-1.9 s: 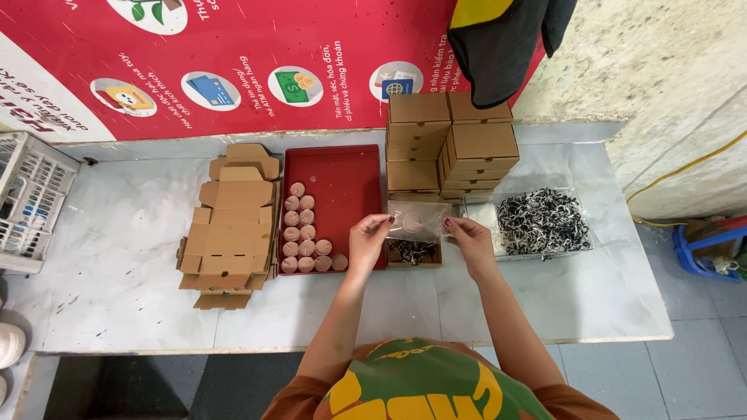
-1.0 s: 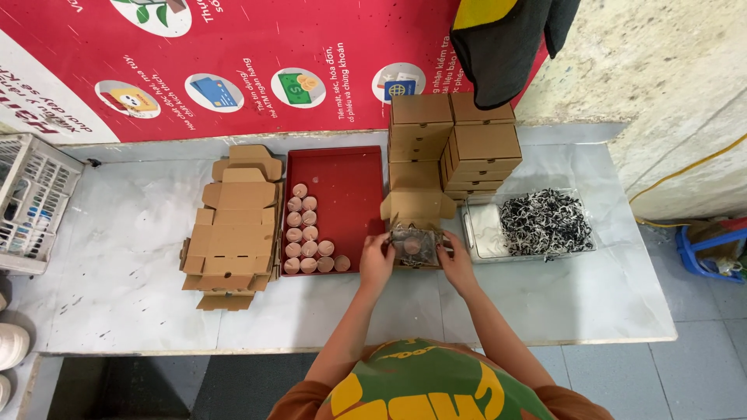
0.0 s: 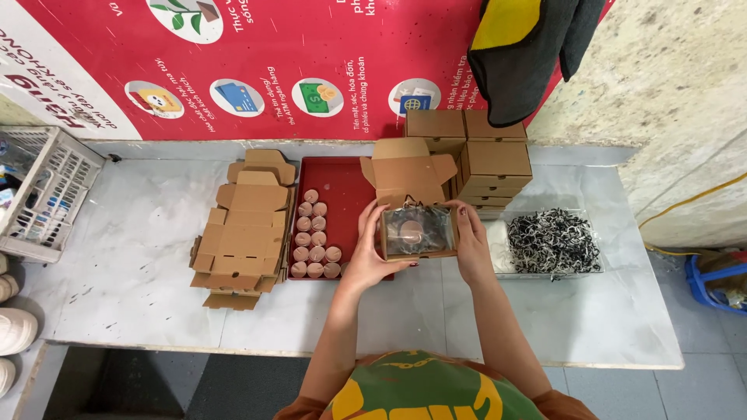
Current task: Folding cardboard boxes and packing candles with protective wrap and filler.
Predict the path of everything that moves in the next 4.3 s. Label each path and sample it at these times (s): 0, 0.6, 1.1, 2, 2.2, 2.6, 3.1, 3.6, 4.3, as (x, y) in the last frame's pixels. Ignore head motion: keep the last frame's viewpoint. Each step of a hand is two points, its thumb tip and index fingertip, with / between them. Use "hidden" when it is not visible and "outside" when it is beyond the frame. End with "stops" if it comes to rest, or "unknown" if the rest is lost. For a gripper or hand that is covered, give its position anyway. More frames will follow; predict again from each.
brown cardboard box: (416, 212) (417, 215) (415, 222) (411, 218) (409, 220) (417, 220) (421, 188) (427, 181) (427, 177)
left hand: (415, 265)/(387, 201) (409, 252)/(376, 204) (404, 240)/(375, 201) (389, 234)/(370, 204) (383, 233)/(374, 210) (397, 235)/(383, 214) (404, 197)/(391, 180) (404, 195)/(393, 180) (280, 243)/(268, 235)
right hand: (464, 209)/(444, 206) (466, 210)/(465, 194) (465, 221)/(451, 208) (436, 238)/(441, 205) (442, 233)/(439, 220) (433, 241)/(444, 219) (439, 204)/(432, 207) (444, 196)/(427, 203) (310, 259)/(299, 243)

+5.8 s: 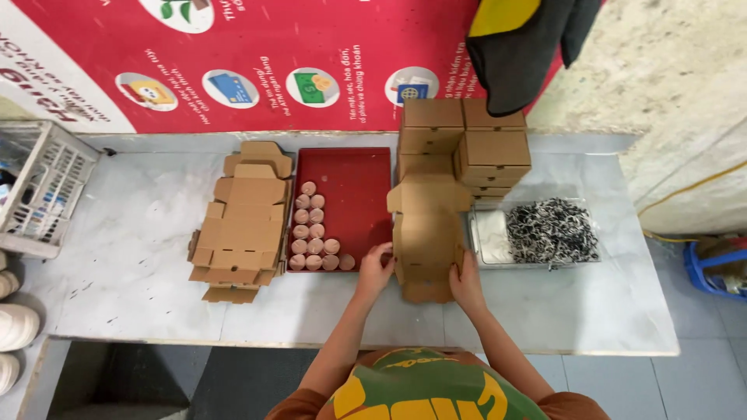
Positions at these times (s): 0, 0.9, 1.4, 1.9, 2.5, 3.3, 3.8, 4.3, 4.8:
bunch of black and white shredded paper: hidden hidden hidden hidden hidden hidden (537, 231) (512, 222) (446, 208)
left hand: (395, 258)/(395, 242) (407, 276)/(408, 234) (395, 307)/(414, 238) (404, 278)/(409, 237) (407, 274)/(406, 270) (449, 257)/(450, 230) (533, 245)/(537, 215) (505, 222)/(501, 209) (439, 209)/(441, 201)
right hand: (455, 263)/(462, 243) (444, 279)/(445, 236) (441, 278)/(443, 233) (446, 263)/(455, 237) (437, 277)/(442, 270) (541, 248)/(548, 247) (544, 229)/(552, 218) (535, 240)/(539, 226) (543, 245)/(542, 225)

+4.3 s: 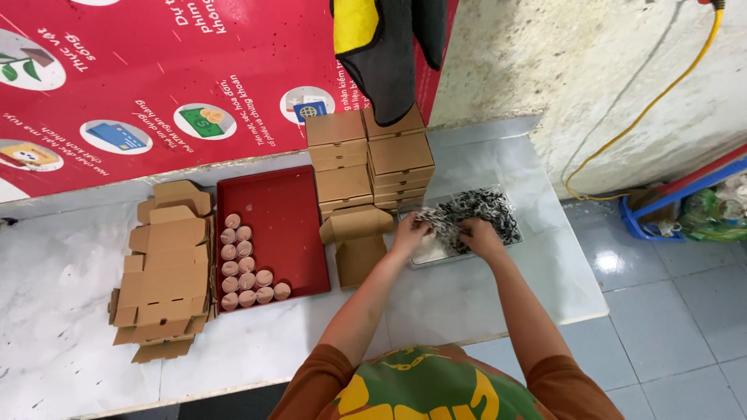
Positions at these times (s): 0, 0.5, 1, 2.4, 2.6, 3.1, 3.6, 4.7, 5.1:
bunch of black and white shredded paper: (437, 222) (361, 221) (336, 228) (356, 261) (357, 268) (351, 259) (353, 267) (353, 264) (355, 261)
left hand: (430, 223)/(426, 210) (355, 223)/(356, 214) (327, 231)/(327, 226) (348, 268)/(348, 251) (343, 266)/(346, 262) (328, 270)/(330, 263) (345, 277)/(343, 267) (362, 286)/(360, 280) (384, 294)/(379, 282)
right hand: (460, 236)/(462, 222) (466, 240)/(464, 221) (394, 240)/(392, 235) (377, 275)/(365, 257) (373, 270)/(364, 267) (371, 267)/(356, 251) (364, 265)/(358, 258) (383, 267)/(372, 274) (387, 265)/(384, 274)

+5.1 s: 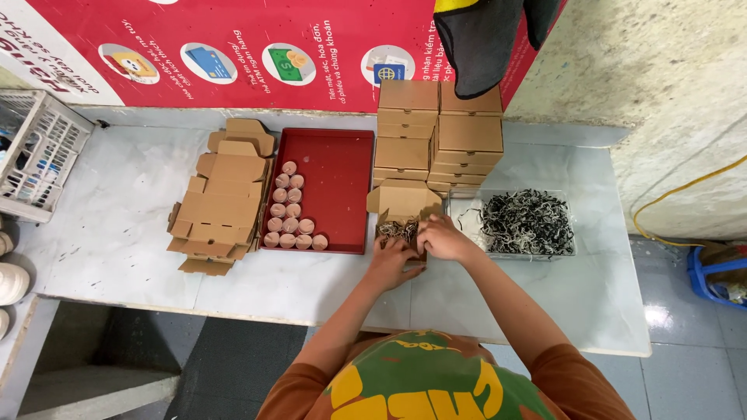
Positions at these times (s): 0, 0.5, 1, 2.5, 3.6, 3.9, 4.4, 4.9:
round pink candle: (320, 241) (320, 241) (320, 241) (320, 241) (320, 241) (320, 241) (320, 249) (330, 224)
clear plastic bag: hidden hidden hidden (417, 204) (333, 215) (318, 193) (294, 188) (297, 186)
bunch of black and white shredded paper: (399, 232) (403, 239) (404, 237) (394, 248) stops
left hand: (421, 269)/(418, 257) (409, 253)/(409, 243) (420, 246)/(415, 243) (411, 203)/(416, 200) (322, 194)/(325, 190) (303, 178)/(303, 175) (274, 187)/(274, 182) (280, 184)/(280, 181)
right hand: (429, 243)/(423, 252) (455, 221)/(448, 214) (465, 221)/(484, 211) (433, 208)/(432, 192) (343, 211)/(340, 191) (345, 240)/(344, 239) (332, 256)/(318, 239) (333, 237)/(332, 222)

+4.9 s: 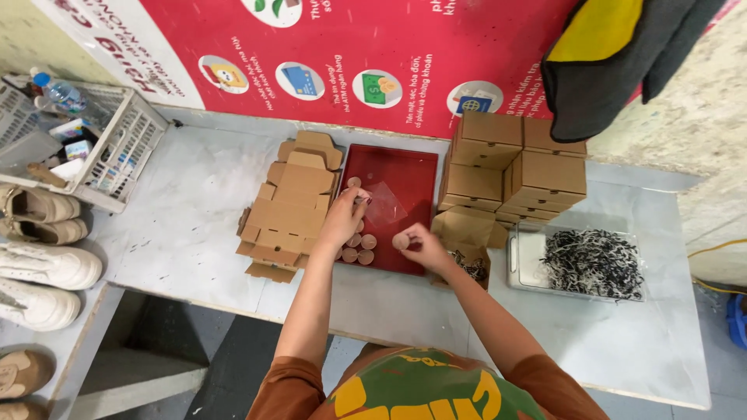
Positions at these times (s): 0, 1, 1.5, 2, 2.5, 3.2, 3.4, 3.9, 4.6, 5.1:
brown cardboard box: (466, 245) (466, 245) (466, 245) (466, 245) (466, 245) (460, 243) (472, 216) (489, 219) (491, 224) (497, 230)
round pink candle: (400, 241) (498, 239) (489, 241) (473, 270) (470, 280) (465, 269) (477, 246) (499, 243) (498, 240) hidden
clear plastic bag: (382, 204) (492, 244) (481, 234) (468, 263) (463, 272) (461, 264) (472, 239) (491, 240) (490, 238) hidden
bunch of black and white shredded paper: (468, 266) (468, 266) (468, 266) (468, 266) (468, 266) (457, 255) (467, 230) (479, 233) (478, 231) hidden
left hand: (366, 201)/(365, 198) (481, 243)/(485, 238) (451, 229)/(452, 227) (448, 261)/(444, 258) (443, 275)/(437, 250) (430, 254)/(428, 241) (433, 228)/(433, 213) (479, 273)/(458, 206) (482, 267)/(451, 204) (481, 252)/(462, 208)
right hand: (400, 254)/(401, 239) (509, 237)/(491, 225) (508, 252)/(502, 247) (491, 270)/(491, 268) (483, 277)/(495, 261) (501, 266)/(498, 253) (517, 247)/(516, 223) (541, 228)/(520, 216) (546, 235)/(537, 211) (559, 246)/(536, 223)

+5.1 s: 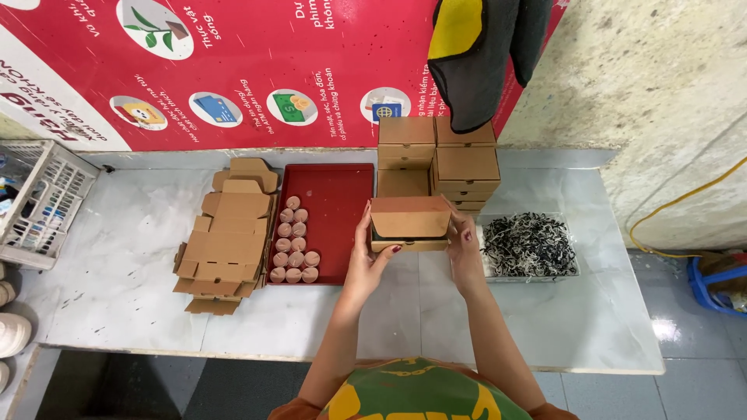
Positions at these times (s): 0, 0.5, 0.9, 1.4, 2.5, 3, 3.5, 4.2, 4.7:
brown cardboard box: (411, 223) (410, 219) (398, 221) (392, 195) (401, 169) (392, 175) stops
flat cardboard box blank: (226, 236) (226, 236) (226, 236) (226, 236) (226, 236) (226, 236) (229, 237) (262, 188) (391, 217)
left hand: (397, 247)/(371, 206) (399, 242)/(369, 203) (377, 235)/(362, 213) (370, 207)/(361, 193) (387, 192)/(375, 174) (288, 229)/(280, 215) (266, 248)/(255, 247) (262, 231)/(262, 228) (329, 245)/(317, 228)
right hand: (465, 229)/(446, 211) (436, 236)/(439, 208) (429, 235)/(438, 213) (421, 210)/(408, 212) (457, 185)/(501, 175) (354, 228)/(353, 205) (284, 275)/(266, 253) (261, 274)/(272, 228) (415, 261)/(419, 259)

